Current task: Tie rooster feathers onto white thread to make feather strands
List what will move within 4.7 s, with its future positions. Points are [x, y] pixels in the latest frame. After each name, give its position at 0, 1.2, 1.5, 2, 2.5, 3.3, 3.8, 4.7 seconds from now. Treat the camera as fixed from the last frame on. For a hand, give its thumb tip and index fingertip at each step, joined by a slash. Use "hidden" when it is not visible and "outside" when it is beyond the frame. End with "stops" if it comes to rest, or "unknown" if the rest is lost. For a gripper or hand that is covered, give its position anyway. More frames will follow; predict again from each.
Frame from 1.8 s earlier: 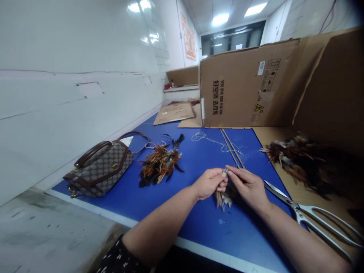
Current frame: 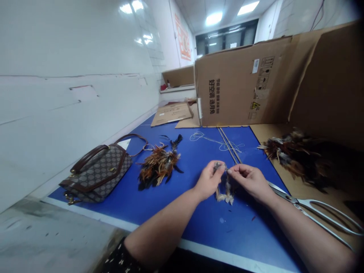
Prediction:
small bunch of brown rooster feathers: hidden [207, 175] [220, 183] [211, 176] [210, 174] [209, 173] [210, 183] [220, 194]
pale rooster feather: [222, 197] [222, 197] [222, 197] [222, 197] [224, 183] hidden hidden hidden
pale rooster feather: [229, 199] [229, 199] [229, 199] [229, 199] [229, 199] [229, 199] [222, 182] hidden
right hand: [230, 171]/[229, 175] [225, 175]/[225, 178] [226, 175]/[226, 181] [230, 183]/[225, 182] [229, 182]/[229, 184] [226, 188]/[224, 187] [228, 182]/[227, 184] [231, 178]/[222, 167]

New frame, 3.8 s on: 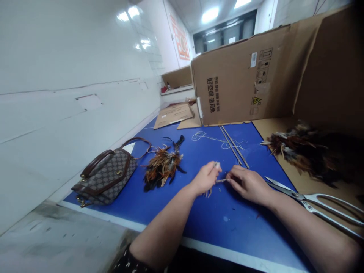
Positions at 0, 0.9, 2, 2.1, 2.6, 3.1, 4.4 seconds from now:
small bunch of brown rooster feathers: [212, 182] [222, 193] [221, 194] [220, 192] [218, 188] [219, 189] [216, 189]
left hand: [224, 167]/[222, 174] [229, 173]/[229, 180] [232, 179]/[233, 183] [231, 176]/[231, 180] [227, 171]/[228, 175] [229, 173]/[226, 177] [225, 166]/[225, 170]
right hand: [230, 181]/[229, 183] [233, 176]/[223, 166] [231, 174]/[231, 179] [231, 172]/[229, 174] [233, 174]/[223, 167] [233, 175]/[223, 168] [250, 155]/[233, 153]

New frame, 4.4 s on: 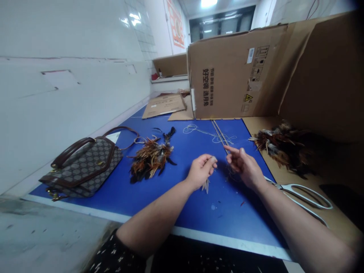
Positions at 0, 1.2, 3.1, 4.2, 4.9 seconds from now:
small bunch of brown rooster feathers: [206, 180] [220, 181] hidden [185, 142] [195, 155]
short piece of white thread: hidden hidden hidden [230, 169] [221, 172]
right hand: [240, 148]/[224, 146] [217, 166]/[210, 165] [218, 173]/[214, 175] [233, 153]/[234, 157] [224, 174]/[225, 177]

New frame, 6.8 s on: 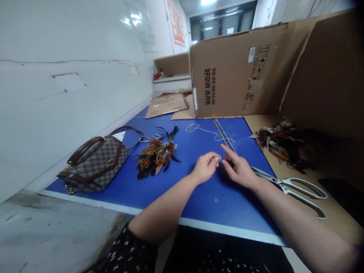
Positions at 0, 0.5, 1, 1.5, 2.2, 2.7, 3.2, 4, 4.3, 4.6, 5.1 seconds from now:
small bunch of brown rooster feathers: [218, 162] [218, 162] [221, 166] [213, 160] [214, 168] [224, 175] [214, 167] [224, 165] [218, 162] [223, 169] [220, 167]
short piece of white thread: [221, 161] [221, 161] [223, 163] [219, 160] [222, 162] [226, 167] [224, 158] [227, 163] [221, 163] [225, 166] [223, 164]
left hand: [221, 158]/[221, 160] [222, 158]/[220, 162] [225, 163]/[222, 170] [218, 156]/[217, 161] [221, 160]/[219, 166] [227, 173]/[223, 179] [221, 159]/[225, 164] [224, 166]/[223, 172] [219, 162]/[219, 167] [223, 170]/[223, 174] [221, 168]/[221, 173]
right hand: [224, 162]/[221, 145] [224, 162]/[219, 153] [224, 160]/[222, 162] [225, 160]/[225, 163] [225, 164]/[224, 165] [227, 162]/[229, 165] [229, 158]/[229, 161] [226, 161]/[228, 166] [223, 167]/[225, 171] stops

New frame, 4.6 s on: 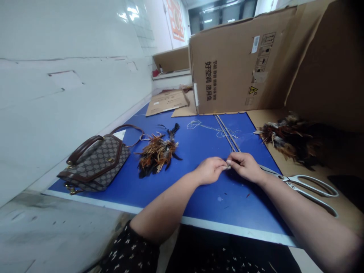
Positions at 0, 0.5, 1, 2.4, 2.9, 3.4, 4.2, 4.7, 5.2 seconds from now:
small bunch of brown rooster feathers: [226, 167] [223, 164] [221, 159] [218, 158] [217, 161] [218, 162] [217, 170] [214, 165] [217, 171]
short piece of white thread: [229, 164] [226, 162] [224, 160] [223, 155] hidden hidden hidden [224, 158] [228, 160]
left hand: [226, 168]/[227, 172] [224, 166]/[224, 171] [223, 157]/[222, 162] [222, 153]/[222, 155] [222, 153]/[222, 153] [224, 154]/[224, 154] [228, 160]/[227, 159] [223, 154]/[220, 155] [229, 162]/[224, 163]
right hand: [227, 161]/[230, 167] [227, 164]/[229, 169] [224, 162]/[229, 168] [227, 160]/[225, 157] [223, 163]/[220, 161] [224, 160]/[223, 162] [227, 158]/[228, 163] [228, 159]/[227, 162] [230, 158]/[231, 161]

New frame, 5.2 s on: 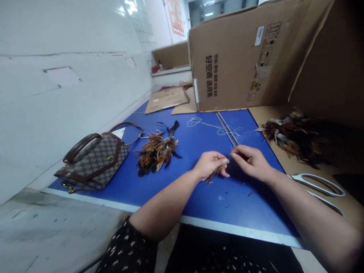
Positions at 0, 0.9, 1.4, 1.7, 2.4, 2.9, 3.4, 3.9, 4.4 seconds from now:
small bunch of brown rooster feathers: [218, 169] [220, 181] [218, 171] [219, 172] [218, 167] [221, 162] [223, 163] [222, 163] [217, 162]
left hand: [231, 160]/[225, 161] [237, 178]/[228, 181] [231, 165]/[226, 168] [231, 164]/[226, 168] [228, 158]/[224, 158] [226, 156]/[226, 154] [228, 157]/[227, 156] [229, 158]/[228, 157] [223, 152]/[221, 152]
right hand: [232, 156]/[232, 159] [228, 167]/[227, 170] [231, 160]/[231, 161] [228, 160]/[230, 163] [228, 159]/[228, 159] [229, 157]/[226, 157] [232, 154]/[232, 157] [230, 156]/[231, 159] [229, 157]/[232, 160]

